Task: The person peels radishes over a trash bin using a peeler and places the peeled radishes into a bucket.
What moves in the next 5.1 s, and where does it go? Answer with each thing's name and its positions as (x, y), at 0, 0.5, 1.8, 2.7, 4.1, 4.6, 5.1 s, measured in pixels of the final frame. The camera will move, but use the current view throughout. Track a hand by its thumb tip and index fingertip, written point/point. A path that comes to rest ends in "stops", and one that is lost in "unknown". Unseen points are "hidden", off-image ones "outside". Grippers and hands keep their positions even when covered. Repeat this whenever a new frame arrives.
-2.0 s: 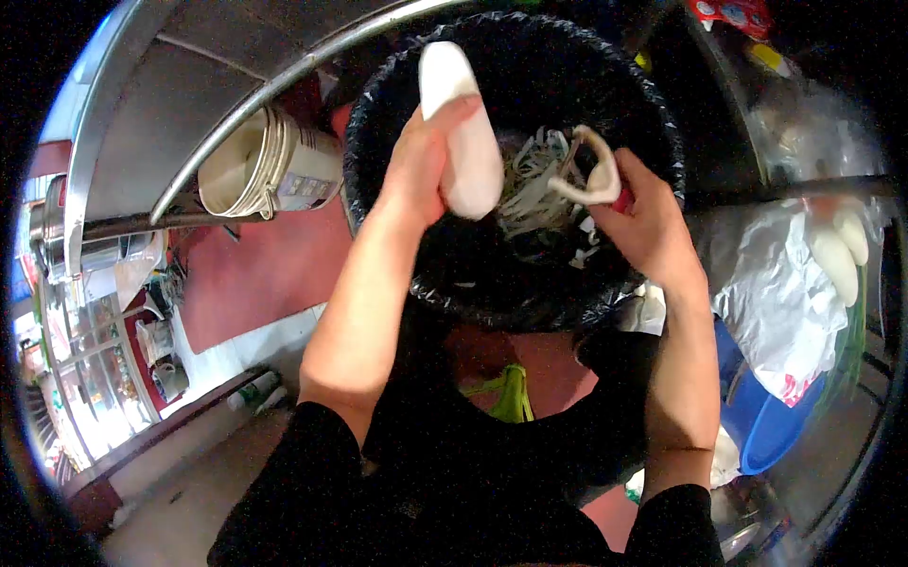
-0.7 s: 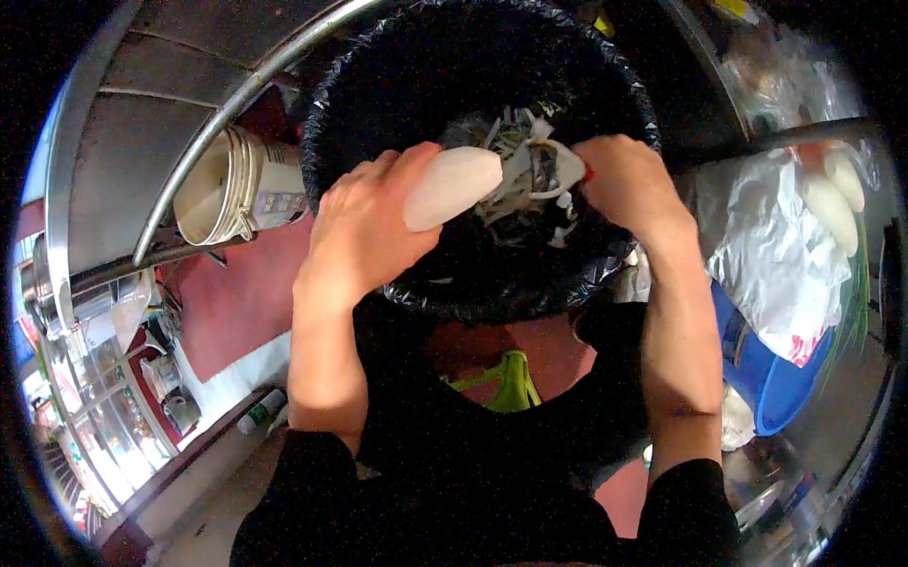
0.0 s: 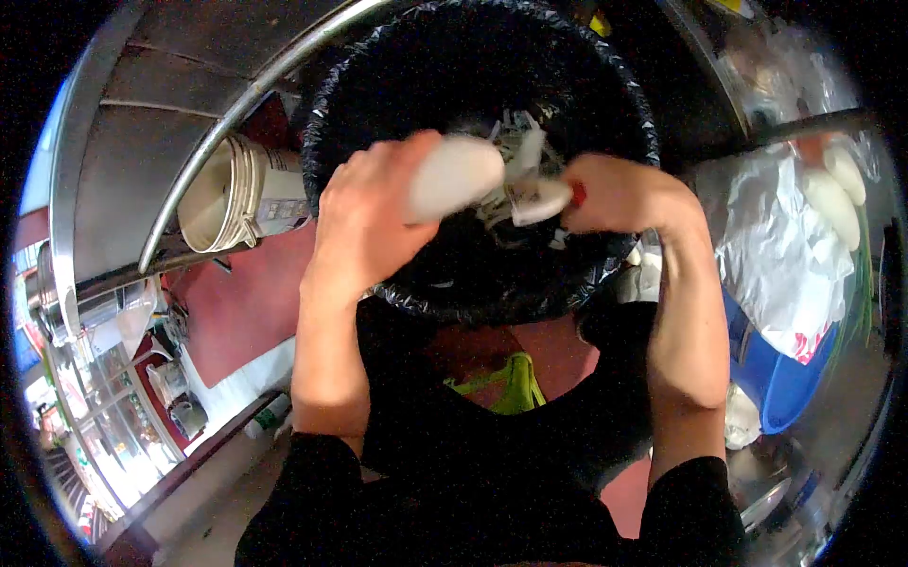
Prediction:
Y-shaped peeler with red handle: (543, 198) (529, 164) (804, 418) (875, 362) hidden (705, 132) (581, 93)
white radish: (443, 181) (429, 227) (788, 405) hidden hidden hidden hidden
white radish: (847, 173) (847, 173) (847, 173) (847, 173) hidden (601, 171) (535, 153)
left hand: (425, 209)/(440, 145) (427, 229)/(453, 187) (585, 127)/(584, 122) (599, 126)/(603, 123) (622, 141)/(630, 135) (608, 162)/(607, 153) (513, 118)/(553, 131)
right hand: (572, 215)/(573, 206) (533, 162)/(525, 139) (796, 414)/(788, 412) (868, 348)/(865, 353) unknown

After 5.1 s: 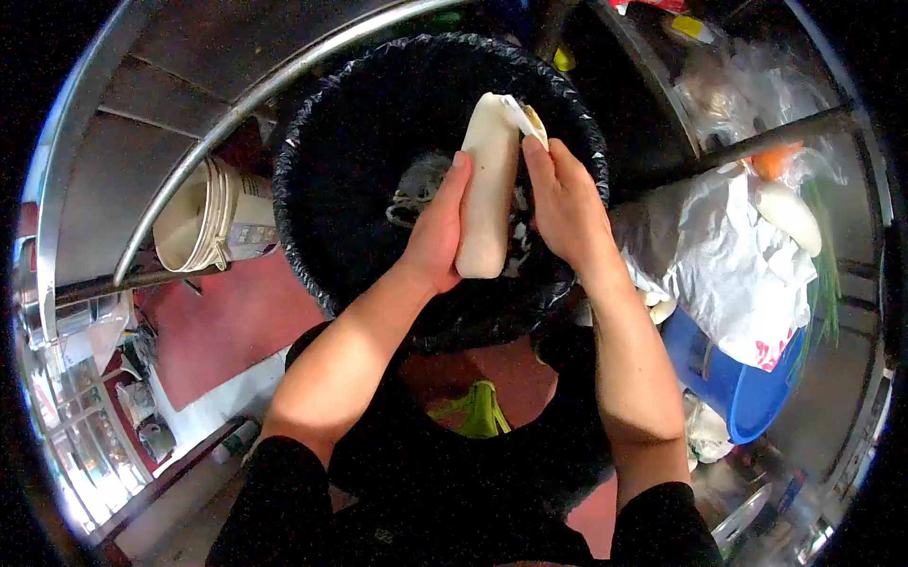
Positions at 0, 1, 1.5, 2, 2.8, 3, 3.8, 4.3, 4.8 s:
Y-shaped peeler with red handle: (531, 128) (520, 140) (524, 155) (447, 274) (455, 259) (526, 154) (527, 140) (509, 180) (453, 277)
white radish: (487, 186) (486, 187) (449, 171) (398, 151) (384, 148) (453, 177) (484, 196) (422, 155) (399, 156)
left hand: (464, 153)/(504, 165) (466, 155)/(506, 165) (410, 136)/(470, 144) (352, 124)/(411, 126) (341, 128)/(396, 117) (409, 135)/(470, 140) (456, 150)/(501, 161) (376, 128)/(434, 128) (358, 129)/(411, 131)
right hand: (532, 144)/(532, 166) (526, 159)/(527, 176) (526, 179)/(524, 186) (463, 289)/(478, 280) (475, 271)/(488, 272) (535, 178)/(537, 189) (538, 161)/(535, 177) (517, 202)/(520, 223) (472, 285)/(488, 285)

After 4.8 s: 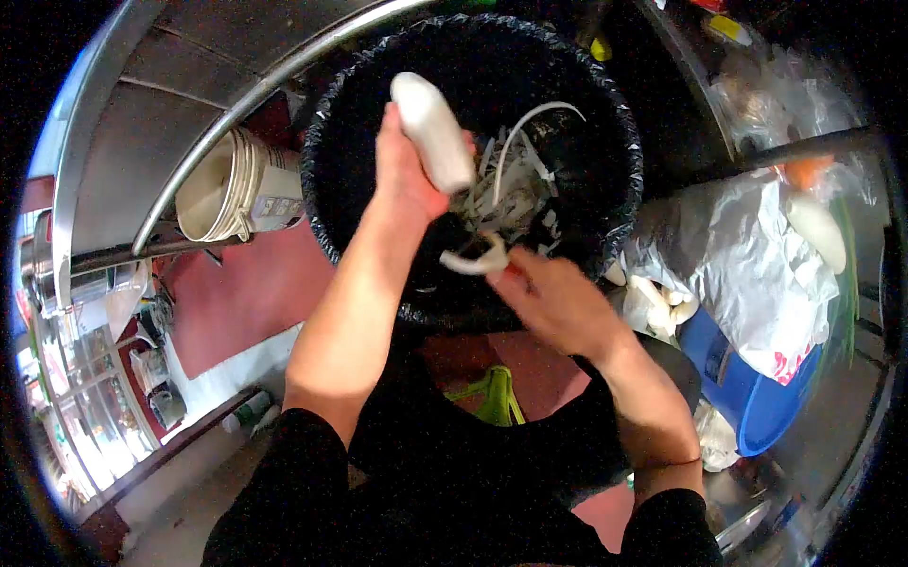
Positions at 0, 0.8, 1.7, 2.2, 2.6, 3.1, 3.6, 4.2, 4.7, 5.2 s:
Y-shaped peeler with red handle: (482, 258) (496, 233) (559, 137) (508, 217) (557, 141) (556, 129) (520, 207) (504, 224) (485, 265) (508, 151)
white radish: (433, 133) (429, 127) (493, 158) (433, 128) (516, 178) (502, 166) (441, 135) (435, 136) (420, 133) (487, 162)
left hand: (392, 103)/(446, 108) (390, 104)/(442, 107) (461, 112)/(511, 122) (394, 103)/(446, 108) (492, 131)/(523, 138) (476, 112)/(519, 123) (400, 106)/(448, 112) (399, 100)/(444, 112) (387, 95)/(416, 99) (457, 116)/(489, 120)
right hand: (501, 267)/(517, 268) (510, 254)/(512, 257) (566, 160)/(558, 174) (521, 238)/(523, 244) (560, 164)/(554, 170) (560, 154)/(551, 168) (530, 229)/(531, 239) (523, 242)/(521, 250) (506, 272)/(513, 284) (518, 172)/(529, 173)

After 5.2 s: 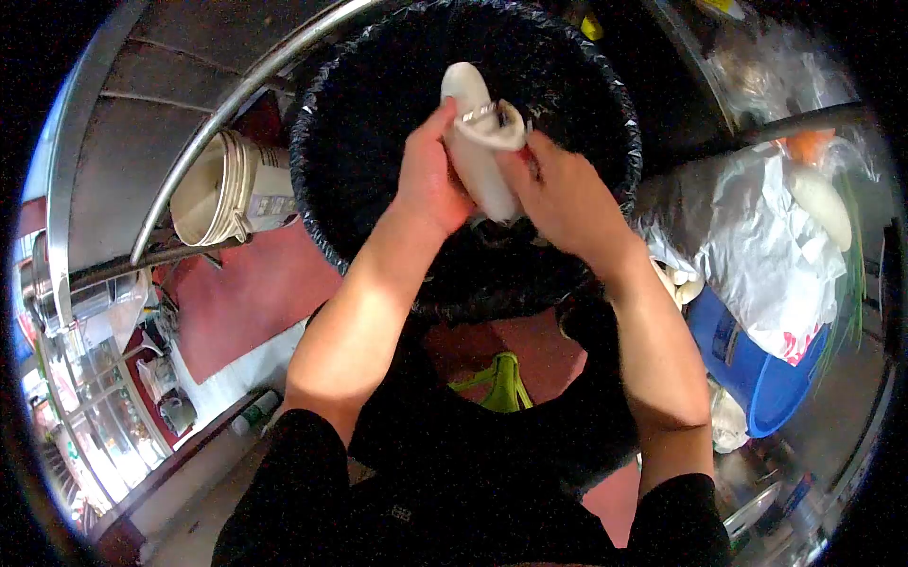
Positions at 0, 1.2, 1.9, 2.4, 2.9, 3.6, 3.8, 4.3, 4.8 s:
Y-shaped peeler with red handle: (499, 132) (561, 127) (473, 156) (490, 196) (502, 132) (470, 191) (485, 183) (477, 161) (481, 147)
white radish: (478, 145) (459, 104) (420, 121) (383, 121) (431, 126) (394, 123) (377, 117) (405, 120) (424, 129)
left hand: (445, 99)/(478, 102) (458, 71)/(487, 67) (412, 84)/(424, 97) (374, 83)/(383, 97) (387, 69)/(436, 82) (338, 85)/(387, 86) (310, 91)/(371, 76) (347, 77)/(407, 77) (370, 79)/(431, 78)
right hand: (511, 153)/(523, 154) (532, 138)/(512, 139) (486, 185)/(495, 194) (506, 213)/(529, 209) (509, 151)/(503, 175) (482, 217)/(488, 214) (497, 206)/(496, 217) (484, 190)/(498, 194) (501, 169)/(499, 181)

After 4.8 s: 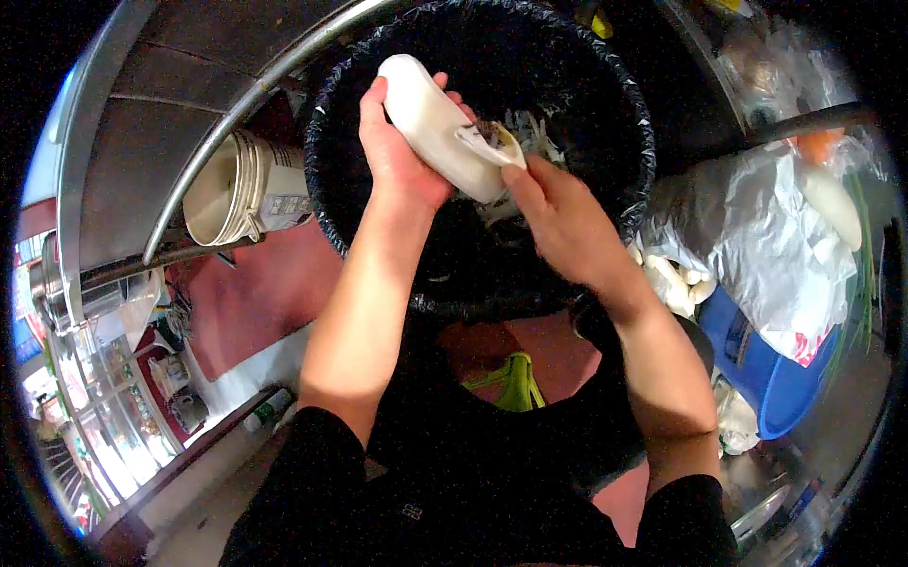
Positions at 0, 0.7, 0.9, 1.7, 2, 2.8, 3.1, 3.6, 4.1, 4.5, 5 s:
Y-shaped peeler with red handle: (497, 147) (473, 235) (570, 125) (832, 443) (800, 400) (881, 267) (841, 183) (791, 144) (602, 78) (562, 107) (556, 88)
white radish: (438, 129) (380, 117) (446, 124) (819, 422) (783, 411) hidden hidden hidden hidden hidden hidden
white radish: (831, 204) (831, 204) (831, 204) (831, 204) (831, 204) (831, 204) (818, 191) (710, 158) (537, 151) (524, 149) (485, 129)
left hand: (384, 79)/(444, 78) (315, 96)/(359, 77) (387, 74)/(443, 79) (563, 111)/(575, 114) (565, 121)/(571, 125) (597, 135)/(609, 144) (579, 128)/(594, 135) (621, 152)/(630, 119) (522, 122)/(558, 131) (494, 106)/(539, 118) (451, 88)/(503, 96)
right hand: (517, 169)/(514, 181) (498, 240)/(508, 266) (530, 179)/(548, 140) (818, 437)/(820, 413) (793, 401)/(788, 401) (864, 282)/(875, 282) (832, 222)/(847, 204) (722, 164)/(734, 153) (611, 105)/(613, 126) (559, 135)/(572, 149) (568, 113)/(571, 129)

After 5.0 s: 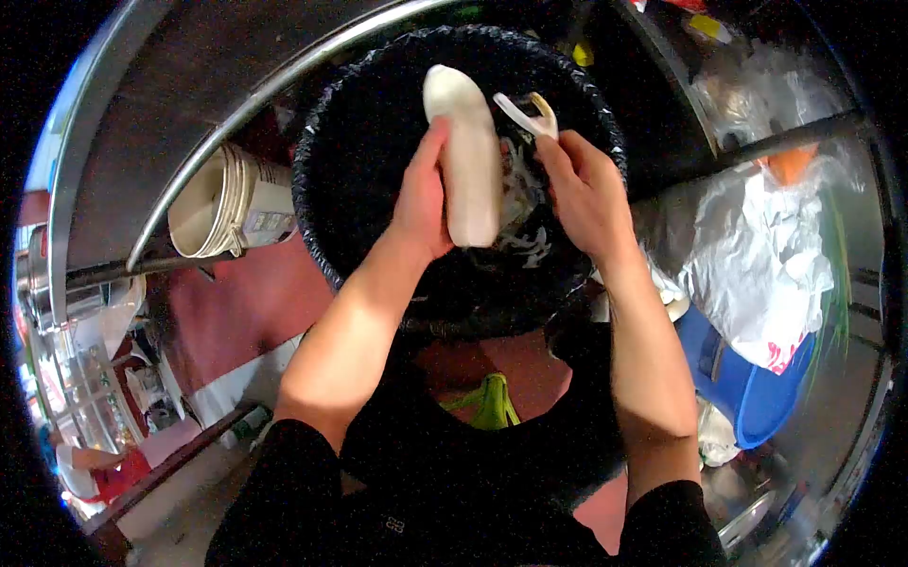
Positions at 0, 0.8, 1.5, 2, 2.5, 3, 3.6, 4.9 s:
Y-shaped peeler with red handle: (535, 119) (536, 127) (540, 140) (464, 255) (471, 252) (543, 117) (539, 126) (508, 186)
white radish: (467, 156) (472, 162) (456, 156) (410, 138) (410, 137) (504, 186) (475, 167) (416, 142)
left hand: (437, 117)/(485, 125) (437, 118)/(491, 123) (412, 116)/(471, 121) (367, 113)/(417, 115) (368, 115)/(403, 115) (484, 136)/(523, 149) (441, 113)/(496, 124) (375, 113)/(427, 117)
right hand: (545, 143)/(547, 157) (544, 149)/(541, 169) (552, 162)/(548, 188) (488, 266)/(496, 264) (486, 265)/(503, 258) (555, 140)/(547, 157) (553, 145)/(545, 175) (522, 214)/(520, 226)

